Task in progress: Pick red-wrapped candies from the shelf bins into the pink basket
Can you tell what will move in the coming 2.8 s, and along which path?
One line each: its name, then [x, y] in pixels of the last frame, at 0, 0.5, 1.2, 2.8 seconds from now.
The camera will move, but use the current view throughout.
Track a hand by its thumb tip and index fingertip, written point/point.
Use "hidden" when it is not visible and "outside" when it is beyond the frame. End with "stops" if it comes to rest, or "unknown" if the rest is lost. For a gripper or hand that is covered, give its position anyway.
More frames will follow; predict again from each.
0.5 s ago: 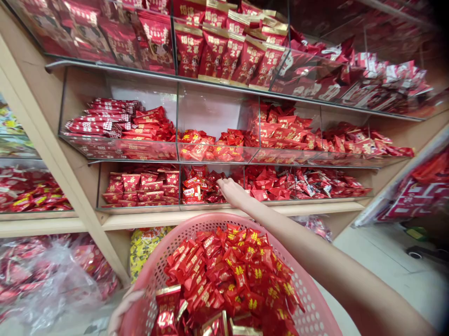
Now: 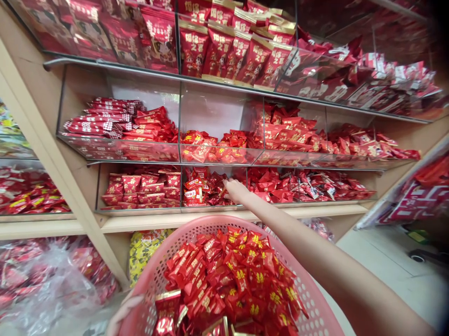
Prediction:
pink perforated plastic basket: hidden [228, 303] [228, 320] hidden
right hand: [225, 195]/[224, 186] [232, 191]/[229, 191] [220, 325]/[233, 325] [230, 259]/[239, 277]

